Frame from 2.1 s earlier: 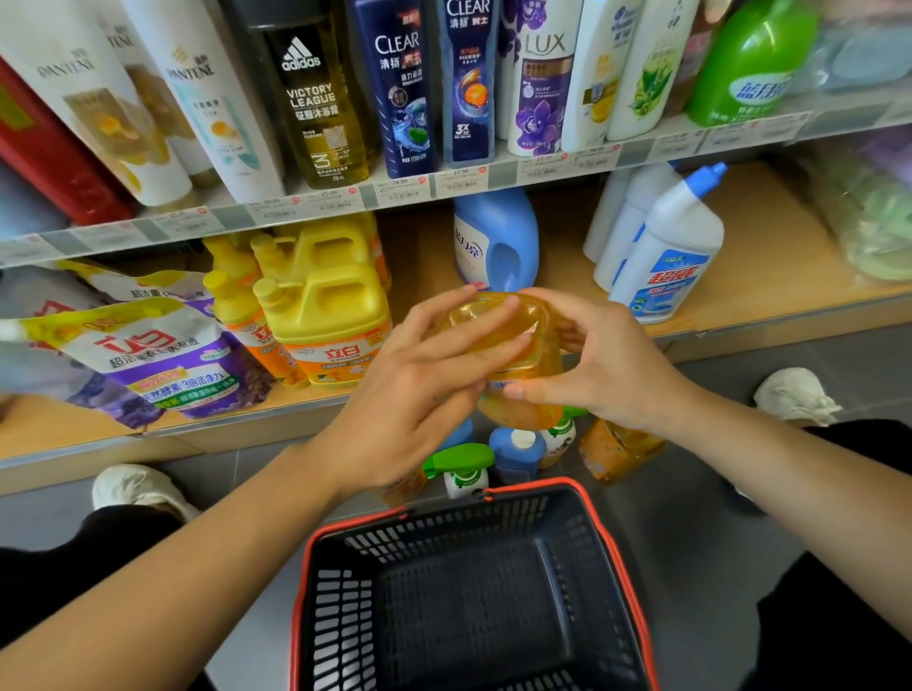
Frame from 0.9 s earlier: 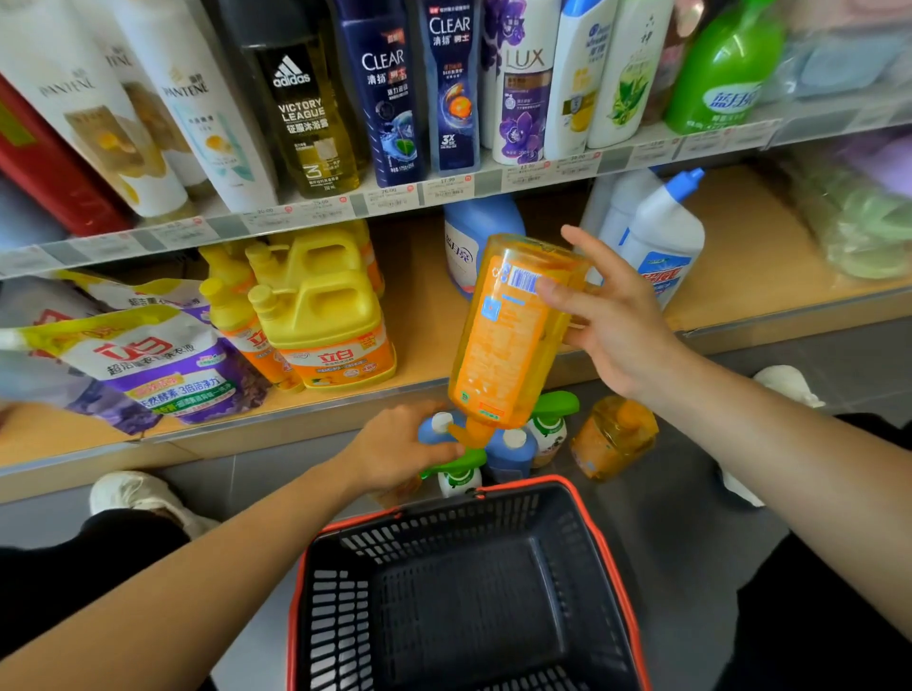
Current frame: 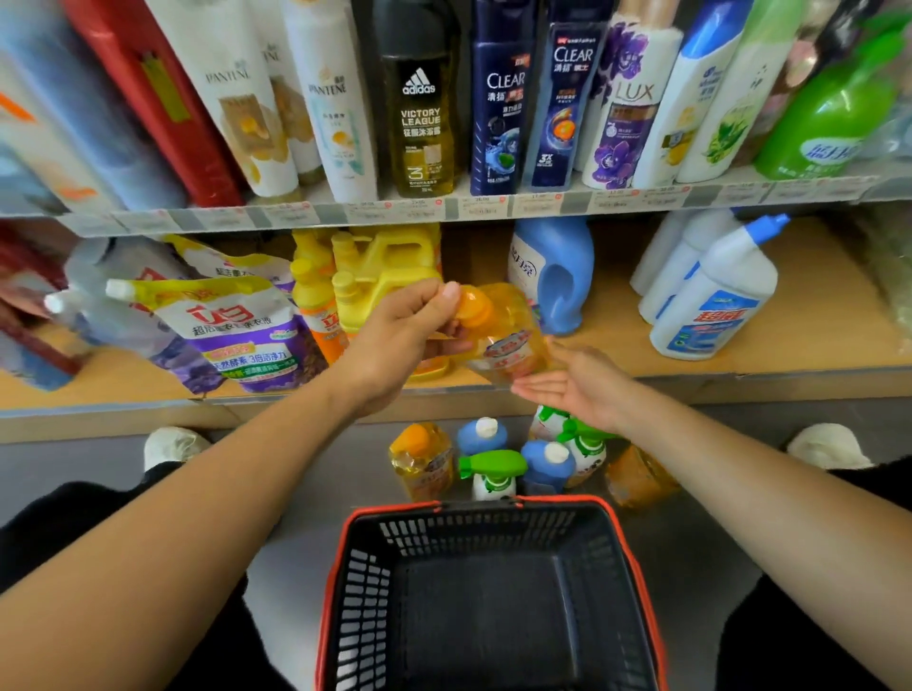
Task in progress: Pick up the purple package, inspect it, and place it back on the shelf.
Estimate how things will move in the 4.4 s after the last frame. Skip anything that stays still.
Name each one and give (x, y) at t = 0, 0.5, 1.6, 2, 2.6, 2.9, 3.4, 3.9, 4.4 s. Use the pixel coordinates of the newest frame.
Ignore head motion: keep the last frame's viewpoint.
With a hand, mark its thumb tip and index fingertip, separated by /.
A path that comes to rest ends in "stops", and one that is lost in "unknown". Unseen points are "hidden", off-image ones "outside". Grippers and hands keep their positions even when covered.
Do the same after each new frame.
orange pump bottle: (499, 335) (504, 325) (513, 265) stops
yellow detergent jug: (385, 316) (385, 316) (410, 353) (438, 353) (548, 377) (553, 363) (548, 362) (544, 373) (547, 362)
left hand: (455, 292)/(456, 324) (497, 268)/(495, 293) (375, 357)/(377, 329) (399, 298)/(409, 284) (530, 313)/(528, 317) (534, 297)/(538, 286) (524, 310)/(525, 275) (533, 303)/(543, 289) (516, 287)/(529, 255)
right hand: (539, 343)/(533, 346) (503, 340)/(504, 279) (426, 351)/(426, 319) (447, 309)/(447, 293) (562, 325)/(566, 312) (571, 308)/(574, 295) (585, 299)/(583, 283) (604, 291)/(588, 276) (606, 283)/(595, 261)

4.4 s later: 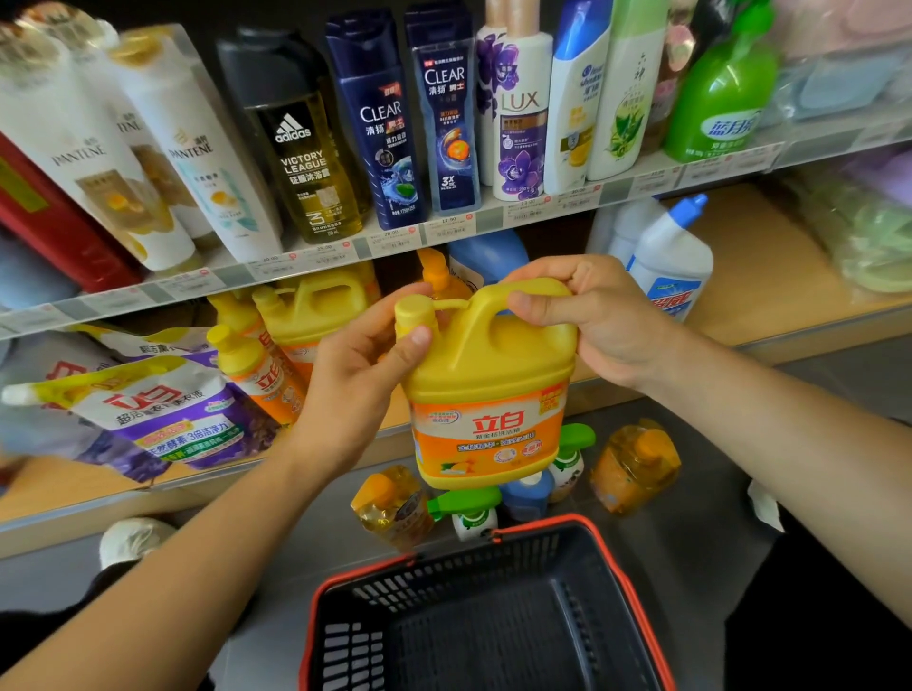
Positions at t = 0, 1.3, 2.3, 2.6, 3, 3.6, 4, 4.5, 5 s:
yellow detergent jug: (487, 390) (478, 420) (468, 359) (466, 377) (476, 395) (444, 389) (430, 397) (422, 407) (449, 414)
left hand: (422, 327)/(434, 289) (443, 346)/(443, 341) (450, 440)/(408, 377) (452, 435)/(413, 356) (478, 446)/(446, 345) (442, 442)/(409, 319) (445, 439)/(400, 320) (448, 448)/(407, 328) (445, 453)/(413, 332)
right hand: (516, 306)/(504, 283) (493, 342)/(478, 318) (547, 281)/(536, 266) (501, 366)/(496, 285) (500, 439)/(491, 370) (494, 415)/(483, 303) (489, 394)/(476, 340) (471, 419)/(450, 355) (486, 444)/(485, 323)

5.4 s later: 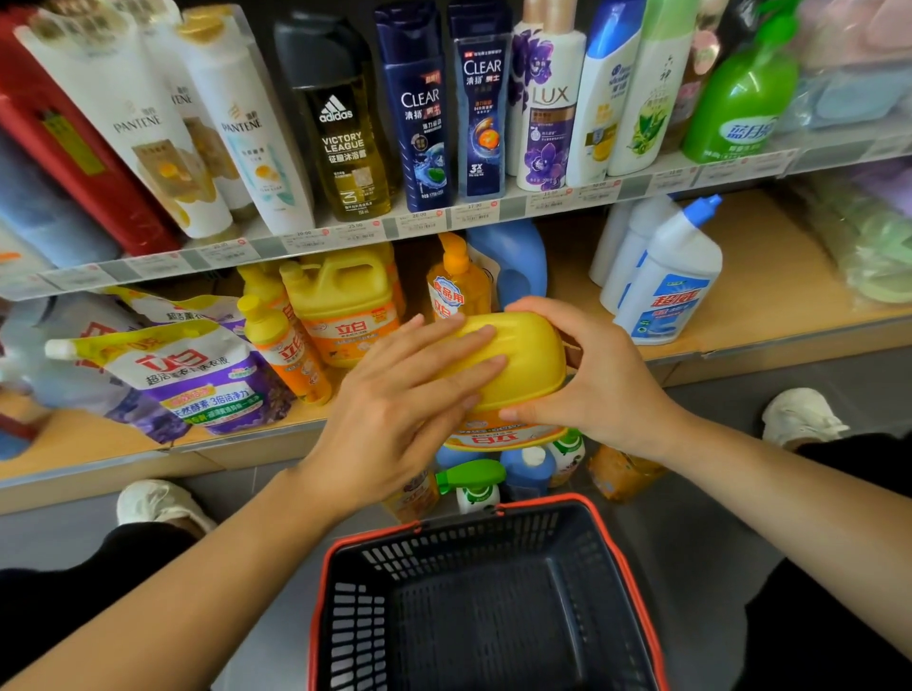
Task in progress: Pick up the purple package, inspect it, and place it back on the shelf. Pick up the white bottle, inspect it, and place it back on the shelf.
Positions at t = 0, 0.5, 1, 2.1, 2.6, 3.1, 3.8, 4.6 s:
yellow detergent jug: (506, 378) (484, 383) (464, 368) (248, 461) (310, 509) (317, 490) (329, 509) (329, 509)
yellow detergent jug: (342, 305) (342, 305) (342, 305) (342, 305) (337, 314) (329, 342) (387, 375) (507, 432)
left hand: (471, 391)/(493, 352) (442, 364)/(443, 337) (386, 397)/(378, 359) (259, 429)/(246, 429) (314, 497)/(315, 482) (331, 491)/(319, 447) (331, 334)/(311, 308) (441, 429)/(444, 361)
right hand: (498, 415)/(504, 308) (500, 413)/(504, 306) (487, 359)/(499, 281) (371, 333)/(393, 289) (350, 326)/(376, 256) (311, 329)/(322, 311) (380, 322)/(379, 316) (520, 381)/(512, 356)

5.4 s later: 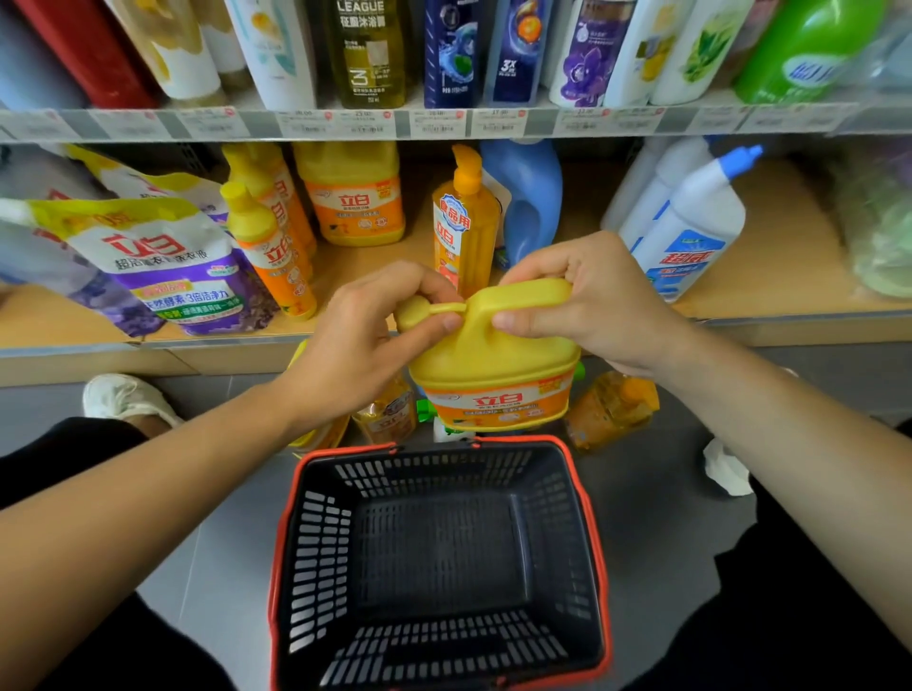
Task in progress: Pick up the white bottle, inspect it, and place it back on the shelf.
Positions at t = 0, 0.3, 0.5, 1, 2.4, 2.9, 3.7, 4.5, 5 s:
yellow detergent jug: (496, 359) (484, 365) (481, 366) (481, 357) (487, 314) (473, 286) (455, 318) (425, 313) (422, 326)
left hand: (454, 313)/(451, 305) (451, 322)/(448, 316) (446, 311)/(451, 302) (423, 301)/(413, 248) (428, 393)/(427, 319) (420, 364)/(390, 295) (441, 352)/(434, 217) (431, 356)/(404, 228) (446, 363)/(426, 250)
right hand: (489, 319)/(493, 291) (483, 332)/(482, 302) (491, 322)/(485, 297) (505, 294)/(497, 271) (550, 237)/(537, 223) (577, 228)/(564, 208) (487, 359)/(482, 281) (487, 328)/(473, 268) (435, 344)/(419, 271)

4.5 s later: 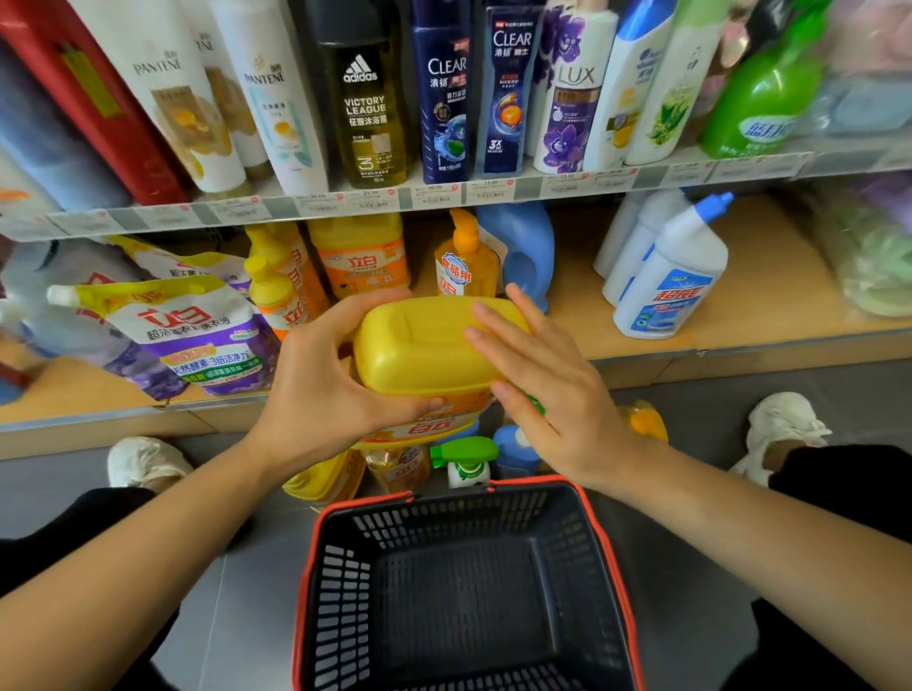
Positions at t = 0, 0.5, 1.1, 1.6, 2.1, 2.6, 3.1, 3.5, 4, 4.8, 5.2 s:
yellow detergent jug: (325, 479) (325, 479) (325, 479) (325, 479) (325, 479) (325, 479) (325, 479) (325, 479) (233, 498) (275, 454) (279, 441)
yellow detergent jug: (435, 368) (434, 380) (466, 392) (450, 383) (407, 349) (398, 350) (392, 391) (390, 439) (399, 521) (402, 508) (402, 508)
black shopping basket with red rim: (465, 596) (465, 596) (465, 596) (465, 596) (465, 596) (465, 596) (471, 610) (494, 643) stops
left hand: (442, 407)/(412, 294) (457, 414)/(432, 312) (489, 444)/(465, 335) (464, 400)/(422, 302) (391, 327)/(345, 279) (322, 374)/(301, 359) (348, 547)/(359, 508) (303, 487)/(307, 475) (299, 508)/(303, 453) (327, 403)/(315, 401) (325, 407)/(315, 405)
right hand: (492, 378)/(475, 324) (446, 397)/(428, 333) (455, 344)/(484, 343) (523, 302)/(501, 299) (475, 439)/(477, 425) (472, 377)/(469, 376) (402, 368)/(409, 352) (386, 416)/(394, 410) (388, 527)/(392, 504) (357, 348)/(371, 307) (360, 283)/(407, 240)

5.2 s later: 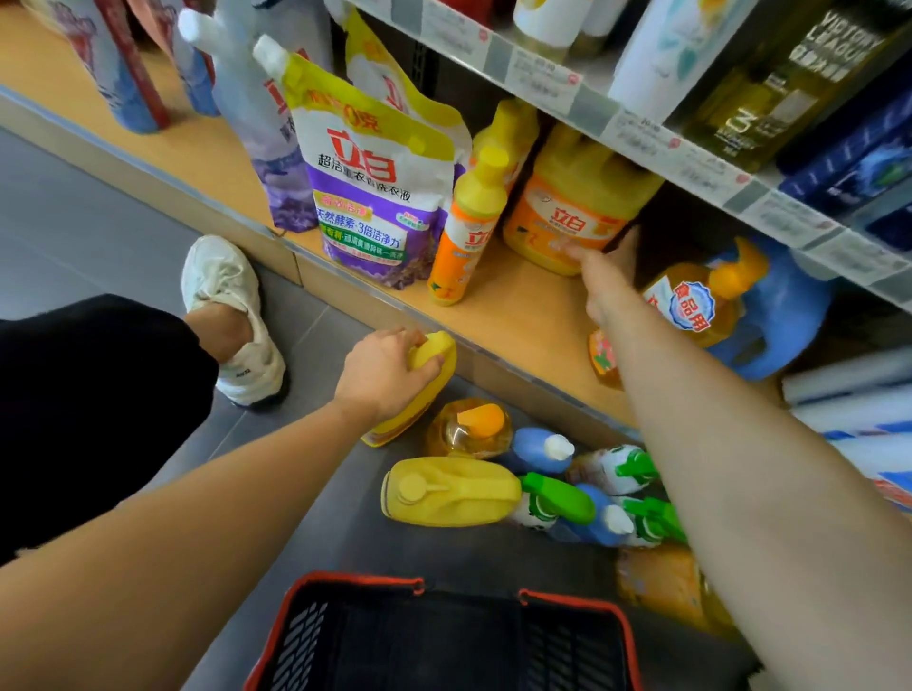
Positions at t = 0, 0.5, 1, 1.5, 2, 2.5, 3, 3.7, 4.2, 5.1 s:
yellow detergent jug: (413, 388) (423, 383) (422, 384) (421, 389) (440, 455) stops
yellow detergent jug: (574, 204) (540, 206) (538, 238) (533, 275) (648, 329) outside outside outside outside outside
left hand: (438, 351)/(424, 337) (447, 347)/(433, 334) (446, 346)/(427, 339) (446, 348)/(427, 341) (499, 280)/(488, 256) (691, 505)/(702, 454) (618, 643)/(649, 591) outside (660, 625)/(699, 538) (674, 592)/(699, 528)
right hand: (551, 242)/(623, 226) (517, 258)/(587, 227) (508, 295)/(562, 259) (550, 249)/(566, 249) (696, 236)/(716, 255) (906, 627)/(846, 565) (682, 683)/(706, 672) outside (760, 690)/(760, 661) (784, 685)/(771, 644)

